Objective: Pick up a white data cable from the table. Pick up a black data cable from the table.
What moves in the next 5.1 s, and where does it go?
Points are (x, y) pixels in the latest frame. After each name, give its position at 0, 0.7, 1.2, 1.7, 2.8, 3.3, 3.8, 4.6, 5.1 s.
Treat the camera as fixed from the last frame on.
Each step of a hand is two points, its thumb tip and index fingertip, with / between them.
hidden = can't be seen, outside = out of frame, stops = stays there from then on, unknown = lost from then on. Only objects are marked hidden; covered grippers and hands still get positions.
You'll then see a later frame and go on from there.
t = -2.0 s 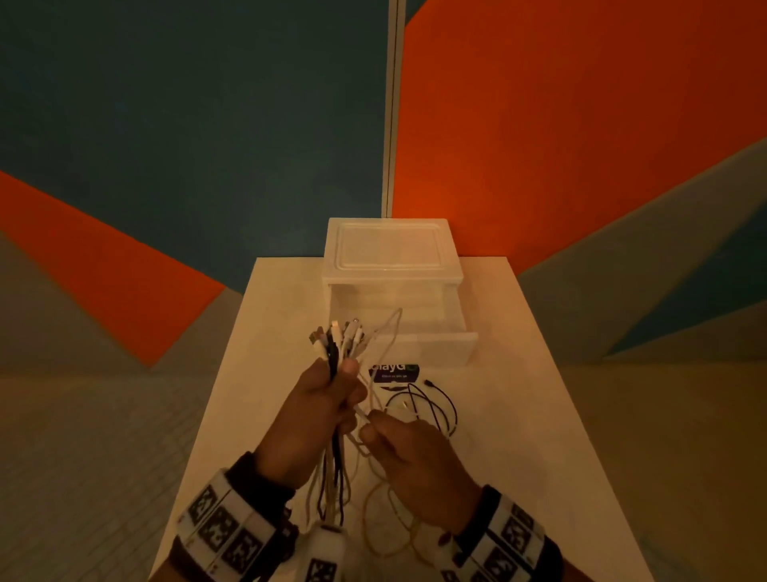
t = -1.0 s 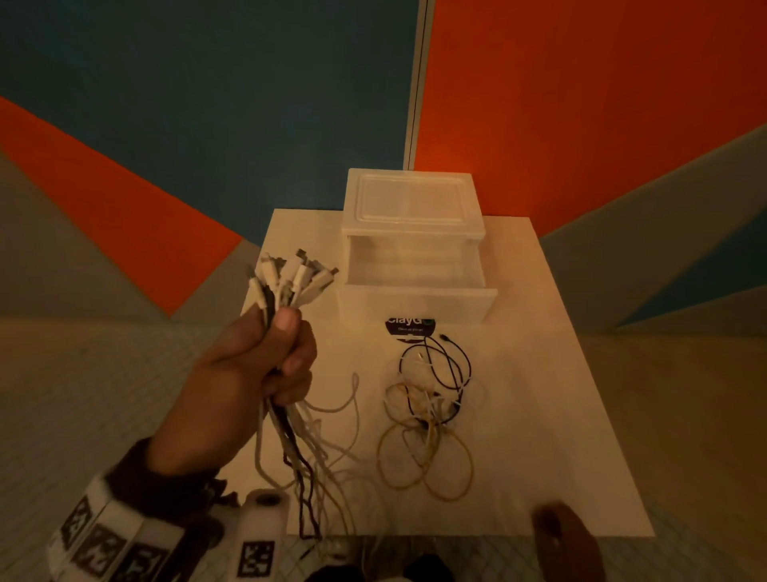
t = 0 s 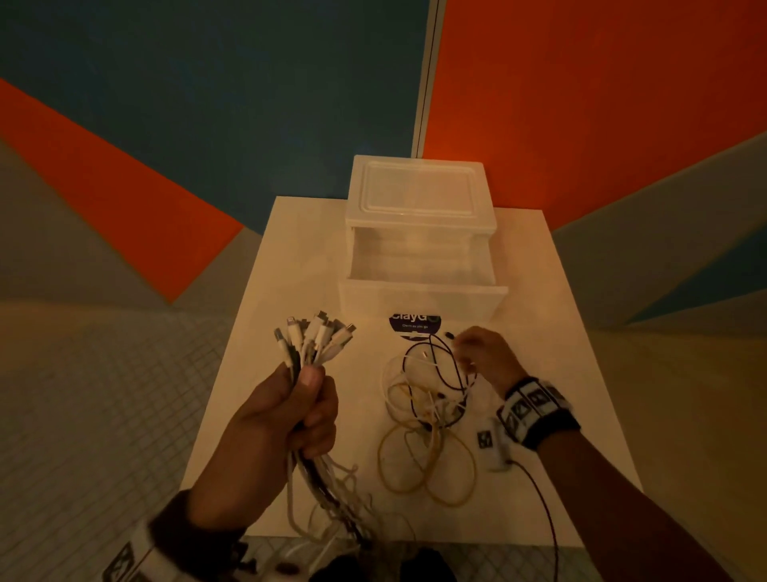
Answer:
bundle of data cables: (304, 408) (361, 367) (372, 368) (245, 310) (212, 300) (252, 310) (329, 342) (344, 404) (305, 400)
black data cable: (440, 372) (437, 342) (392, 356) (381, 312) (344, 334) (363, 362) (399, 401) (364, 492) (361, 459)
left hand: (321, 373)/(321, 399) (367, 323)/(373, 329) (377, 324)/(392, 345) (235, 261)/(243, 282) (196, 237)/(218, 260) (253, 260)/(287, 283) (336, 289)/(338, 315) (362, 362)/(357, 391) (316, 368)/(316, 396)
right hand: (458, 352)/(455, 349) (444, 333)/(447, 332) (383, 364)/(391, 374) (463, 361)/(463, 384) (471, 343)/(463, 363) unknown

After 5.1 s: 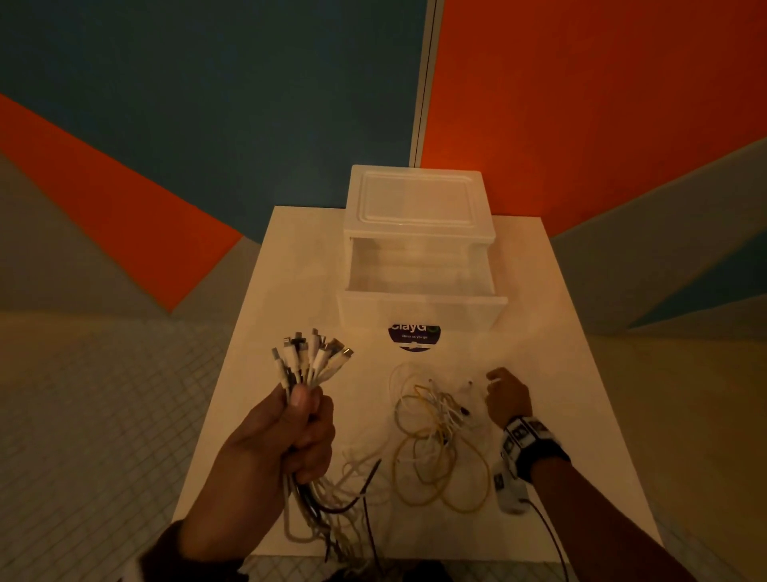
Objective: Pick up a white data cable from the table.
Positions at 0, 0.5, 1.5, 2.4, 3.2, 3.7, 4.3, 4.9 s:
bundle of data cables: (301, 426) (300, 407) (367, 380) (262, 350) (255, 326) (249, 345) (325, 396) (330, 419)
black data cable: (357, 496) (354, 470) hidden (330, 417) (321, 402) (317, 415) (353, 480) hidden
white data cable: (439, 403) (464, 379) (391, 360) (375, 402) (380, 358) (304, 392) hidden hidden
left hand: (312, 394)/(313, 421) (307, 366)/(309, 393) (368, 344)/(383, 366) (256, 298)/(260, 327) (248, 273)/(258, 295) (240, 283)/(271, 322) (335, 340)/(336, 367) (341, 378)/(337, 399)
right hand: (498, 393)/(490, 382) (480, 336)/(485, 334) (366, 329)/(408, 321) (448, 360)/(451, 388) (468, 396)/(475, 393) (585, 532)/(581, 539) (377, 455)/(392, 385) (387, 540)/(351, 512)

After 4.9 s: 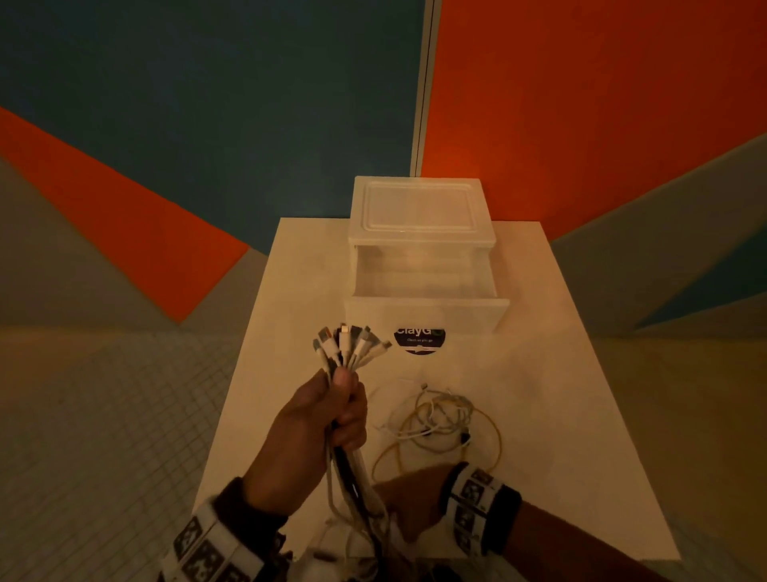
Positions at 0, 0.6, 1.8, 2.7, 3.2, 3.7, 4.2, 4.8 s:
bundle of data cables: (342, 418) (325, 408) (359, 382) (356, 373) (369, 374) (307, 336) (308, 346) (405, 369)
white data cable: (422, 415) (395, 403) (405, 292) (430, 382) (419, 353) (388, 339) (411, 356) (452, 370)
left hand: (354, 373)/(350, 395) (332, 368)/(338, 393) (353, 333)/(369, 353) (354, 323)/(364, 345) (378, 326)/(388, 342) (307, 294)/(308, 303) (310, 298)/(312, 319) (422, 327)/(415, 355)
right hand: (400, 538)/(363, 512) (396, 392)/(416, 394) (414, 367)/(404, 365) (406, 406)/(410, 431) (424, 344)/(425, 367) (429, 399)/(425, 410) (490, 335)/(472, 355) (444, 364)/(433, 364)

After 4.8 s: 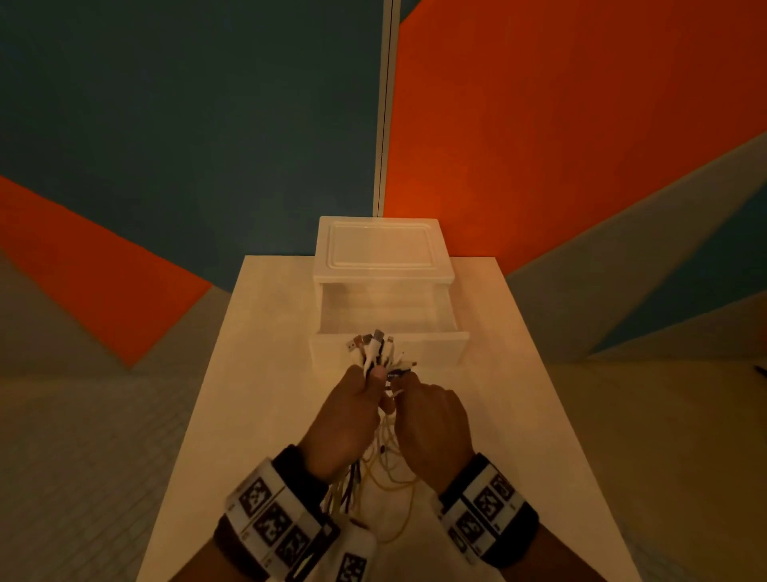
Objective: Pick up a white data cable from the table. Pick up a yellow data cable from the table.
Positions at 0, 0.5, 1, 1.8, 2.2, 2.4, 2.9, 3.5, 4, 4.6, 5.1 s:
bundle of data cables: (366, 408) (350, 407) (286, 400) (286, 400) (290, 396) (282, 393) (317, 413) (295, 424) (255, 443) (308, 410) (337, 405)
white data cable: (387, 414) (378, 409) (348, 410) (345, 402) (329, 407) (314, 433) hidden hidden hidden hidden hidden
yellow data cable: (389, 498) (389, 498) (389, 498) (389, 498) (389, 498) (389, 498) (389, 498) (389, 498) (389, 498) (384, 421) (357, 386)
left hand: (381, 365)/(375, 393) (365, 366)/(368, 386) (292, 345)/(297, 372) (299, 356)/(302, 377) (296, 344)/(321, 361) (287, 340)/(314, 349) (331, 363)/(337, 384) (297, 376)/(305, 406) (264, 390)/(276, 420) (292, 352)/(331, 368) (330, 353)/(354, 374)
right hand: (404, 400)/(395, 401) (390, 400)/(384, 402) (405, 412)/(404, 417) (387, 370)/(379, 343) (536, 423)/(521, 440) unknown

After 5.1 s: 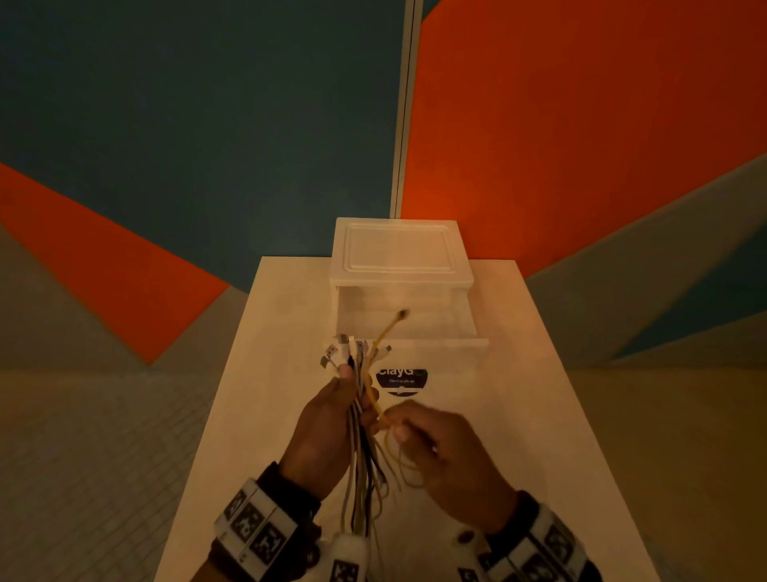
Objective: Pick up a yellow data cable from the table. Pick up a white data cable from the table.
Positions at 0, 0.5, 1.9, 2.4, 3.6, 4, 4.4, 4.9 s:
bundle of data cables: (356, 418) (356, 423) (336, 430) (318, 418) (309, 416) (301, 417) (316, 424) (353, 439)
yellow data cable: (383, 414) (387, 446) (380, 443) (357, 420) (396, 446) (378, 511) (367, 517) (372, 525)
left hand: (349, 363)/(373, 386) (369, 384)/(369, 385) (353, 392)/(369, 397) (334, 366)/(337, 379) (324, 370)/(322, 391) (308, 369)/(326, 377) (320, 381)/(327, 396) (365, 397)/(376, 415)
right hand: (397, 424)/(377, 431) (397, 458)/(384, 461) (396, 391)/(398, 416) (375, 430)/(388, 458) (462, 373)/(451, 385) unknown

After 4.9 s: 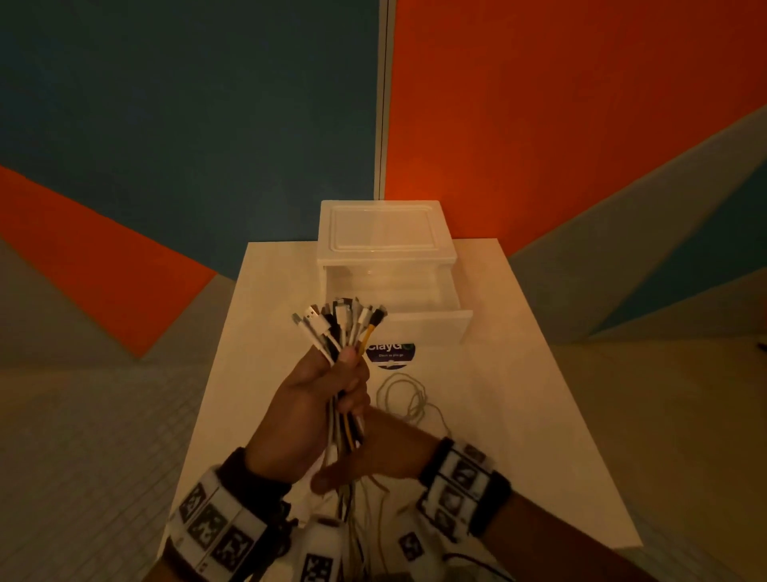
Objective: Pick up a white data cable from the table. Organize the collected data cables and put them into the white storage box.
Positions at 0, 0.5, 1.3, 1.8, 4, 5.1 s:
bundle of data cables: (344, 390) (288, 379) (338, 345) (348, 265) hidden (341, 382)
yellow data cable: (363, 456) (317, 445) (360, 390) (366, 325) hidden (351, 370)
grayish-white data cable: (407, 400) (407, 400) (410, 369) (369, 252) hidden hidden
left hand: (353, 350)/(364, 365) (288, 333)/(302, 357) (333, 296)/(358, 297) (345, 203)/(391, 214) unknown
right hand: (315, 486)/(298, 446) (373, 541)/(336, 483) (432, 320)/(417, 337) (350, 216)/(361, 247) unknown

